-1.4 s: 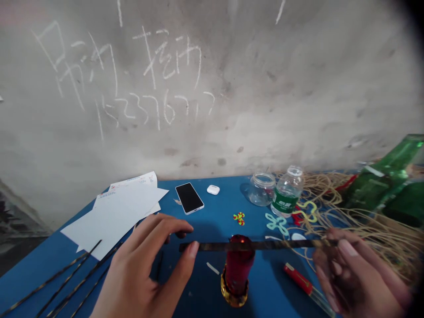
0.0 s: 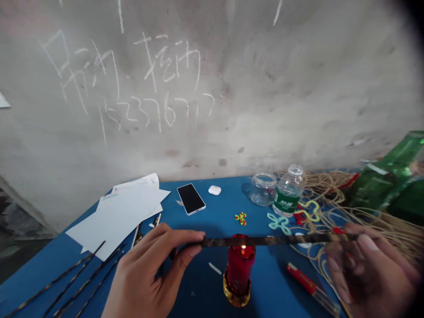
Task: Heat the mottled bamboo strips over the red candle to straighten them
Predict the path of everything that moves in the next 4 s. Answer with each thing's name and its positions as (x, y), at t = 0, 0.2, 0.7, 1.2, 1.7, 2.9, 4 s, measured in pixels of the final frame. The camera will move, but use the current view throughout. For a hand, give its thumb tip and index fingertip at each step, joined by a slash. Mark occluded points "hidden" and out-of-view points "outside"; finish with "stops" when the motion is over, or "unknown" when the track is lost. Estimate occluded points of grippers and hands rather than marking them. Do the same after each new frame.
left hand: (189, 244)/(198, 237) (189, 245)/(201, 238) (188, 248)/(203, 242) (194, 246)/(199, 245) (193, 250)/(201, 248) (195, 257)/(206, 249) (186, 246)/(194, 260)

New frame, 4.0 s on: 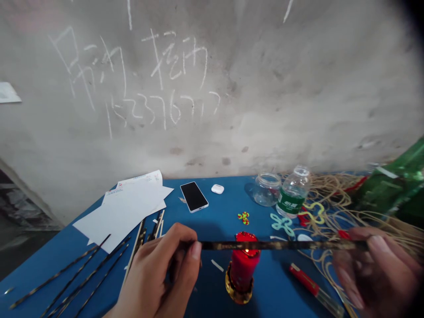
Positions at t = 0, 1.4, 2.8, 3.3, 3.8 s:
mottled dark bamboo strip: (282, 245) (285, 240) (292, 234) (293, 235) (296, 236)
left hand: (192, 241)/(201, 255) (200, 247)/(210, 242) (203, 254)/(220, 234) (206, 261)/(224, 233) (209, 267)/(229, 235)
right hand: (372, 232)/(352, 229) (361, 231)/(350, 237) (359, 230)/(349, 227) (359, 228)/(349, 226) (361, 227)/(351, 229)

